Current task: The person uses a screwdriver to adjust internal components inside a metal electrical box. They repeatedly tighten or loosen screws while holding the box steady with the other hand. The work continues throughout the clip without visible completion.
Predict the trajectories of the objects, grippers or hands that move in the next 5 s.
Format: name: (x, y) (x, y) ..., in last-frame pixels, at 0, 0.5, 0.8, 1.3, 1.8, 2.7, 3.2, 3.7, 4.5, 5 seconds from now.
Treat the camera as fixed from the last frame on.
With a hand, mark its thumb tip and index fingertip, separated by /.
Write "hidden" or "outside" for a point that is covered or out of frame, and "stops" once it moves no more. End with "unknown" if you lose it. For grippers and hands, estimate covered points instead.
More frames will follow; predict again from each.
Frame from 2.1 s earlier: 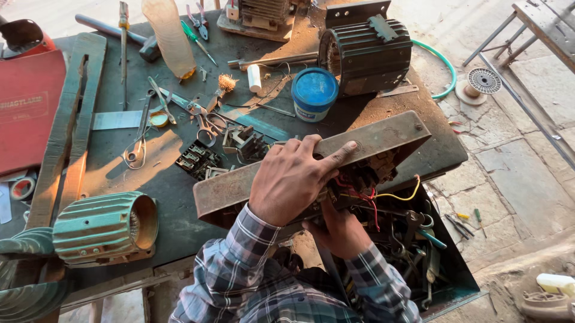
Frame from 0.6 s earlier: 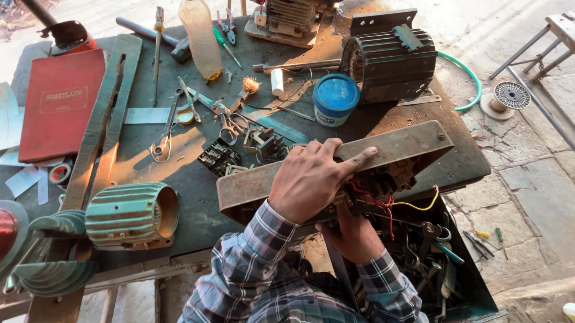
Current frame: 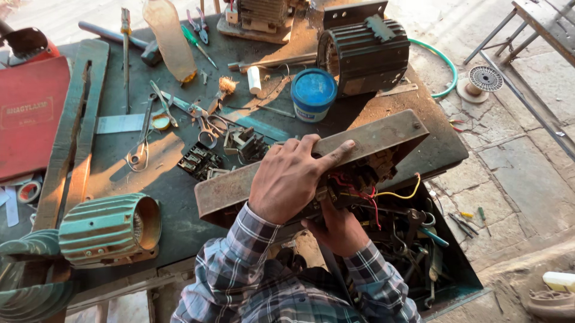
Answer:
rusty metal electrical box with wires: (313, 176) (308, 176) (309, 176) (310, 176) (308, 168) (313, 175) (302, 173) (302, 170) (306, 180) (301, 177)
left hand: (318, 161)/(351, 139) (319, 163)/(349, 139) (315, 162)/(350, 138) (312, 162)/(351, 140) (307, 156)/(352, 133) (315, 161)/(357, 137) (300, 163)/(346, 138) (297, 163)/(344, 136) (308, 171)/(354, 147) (299, 172)/(347, 149)
right hand: (305, 223)/(322, 180) (302, 223)/(322, 180) (304, 225)/(322, 182) (303, 221)/(322, 178) (301, 214)/(323, 175) (308, 213)/(321, 193) (301, 223)/(324, 184) (300, 225)/(318, 186) stops

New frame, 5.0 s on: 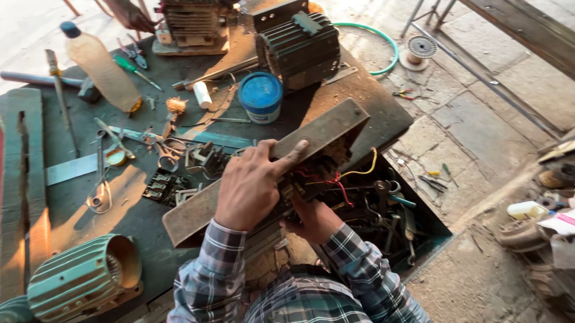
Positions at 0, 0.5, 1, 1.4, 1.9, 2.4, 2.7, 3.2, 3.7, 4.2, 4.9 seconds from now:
rusty metal electrical box with wires: (269, 178) (260, 169) (266, 174) (268, 173) (269, 171) (279, 174) (279, 172) (286, 171) (289, 166) (290, 166) (302, 151)
left hand: (263, 173)/(303, 141) (253, 163)/(291, 126) (259, 166)/(298, 131) (265, 162)/(300, 131) (263, 162)/(299, 128) (269, 162)/(305, 128) (268, 159)/(304, 125) (273, 164)/(308, 130) (277, 161)/(309, 129) (280, 162)/(310, 127) (298, 138)/(327, 117)
right hand: (283, 225)/(287, 184) (281, 220)/(286, 179) (283, 217)/(291, 176) (287, 219)/(292, 176) (288, 217)/(292, 176) (291, 215)/(292, 181) (292, 214)/(292, 175) (293, 216)/(296, 174) (294, 215)/(296, 172) (295, 216)/(296, 176) (307, 207)/(310, 159)

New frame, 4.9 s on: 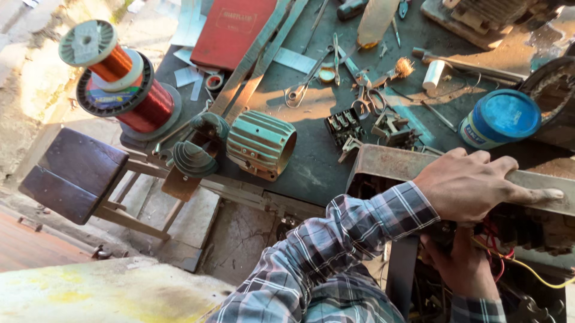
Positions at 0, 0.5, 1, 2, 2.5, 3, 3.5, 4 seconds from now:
rusty metal electrical box with wires: (476, 197) (481, 197) (489, 202) (488, 203) (478, 205) (468, 204) (435, 194) (440, 196)
left hand: (493, 185)/(558, 194) (489, 188)/(554, 190) (479, 197)/(551, 192) (477, 195)/(550, 193) (472, 200)/(551, 192) (472, 191)/(545, 191) (462, 187)/(534, 190) (467, 188)/(538, 192)
right hand: (422, 242)/(468, 209) (419, 239)/(461, 206) (419, 241)/(462, 204) (416, 241)/(463, 203) (414, 240)/(448, 211) (410, 244)/(436, 218) (401, 237)/(442, 211) (405, 239)/(446, 210)

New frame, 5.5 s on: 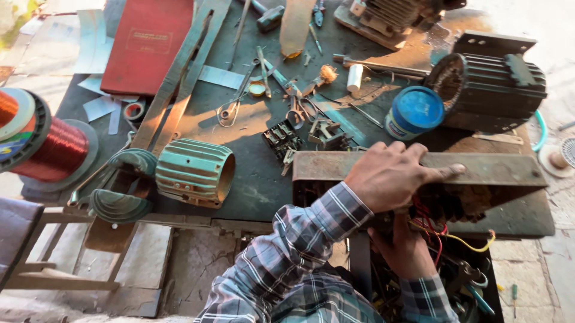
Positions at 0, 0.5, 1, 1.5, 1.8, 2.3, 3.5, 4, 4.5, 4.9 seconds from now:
rusty metal electrical box with wires: (416, 183) (421, 190) (414, 185) (408, 183) (402, 186) (395, 184) (417, 188) (414, 192) (408, 195) (408, 194)
left hand: (412, 184)/(465, 165) (433, 180)/(470, 175) (434, 173)/(473, 168) (426, 168)/(467, 166) (437, 179)/(464, 172) (441, 186)/(447, 177) (415, 180)/(464, 172) (410, 184)/(464, 175) (407, 188)/(459, 178) (405, 186)/(462, 177)
right hand: (371, 234)/(404, 196) (374, 239)/(401, 201) (376, 238)/(410, 198) (375, 237)/(411, 196) (375, 235)/(401, 198) (382, 238)/(411, 193) (370, 231)/(398, 195) (369, 236)/(397, 198) (363, 239)/(386, 206) (367, 238)/(393, 201)

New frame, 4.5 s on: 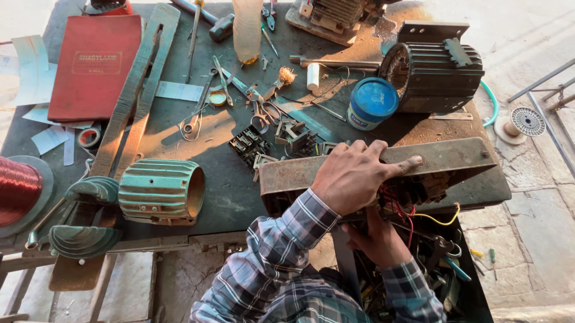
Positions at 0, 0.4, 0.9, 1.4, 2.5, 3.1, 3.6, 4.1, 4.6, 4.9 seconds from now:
rusty metal electrical box with wires: (377, 182) (378, 180) (346, 180) (343, 183) (340, 182) (342, 181) (341, 177) (341, 174) (344, 177) (345, 178)
left hand: (375, 175)/(419, 159) (372, 174)/(421, 157) (362, 168)/(406, 156) (359, 167)/(408, 157) (358, 171)/(407, 156) (357, 168)/(405, 157) (356, 166)/(405, 150) (351, 164)/(403, 150) (356, 165)/(404, 150) (358, 167)/(405, 153)
right hand: (343, 231)/(361, 195) (347, 229)/(367, 190) (337, 228)/(355, 192) stops

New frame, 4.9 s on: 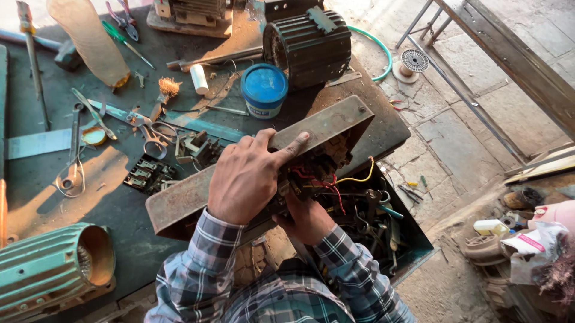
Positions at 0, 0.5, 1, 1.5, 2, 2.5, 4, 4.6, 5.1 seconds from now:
rusty metal electrical box with wires: (264, 173) (264, 173) (263, 172) (264, 173) (267, 173) (274, 173) (291, 161) stops
left hand: (268, 160)/(305, 132) (268, 161)/(307, 131) (269, 159)/(305, 131) (269, 160)/(306, 133) (272, 159)/(308, 134) (275, 157)/(309, 131) (284, 156)/(317, 128) (282, 155)/(316, 128) (287, 160)/(319, 133)

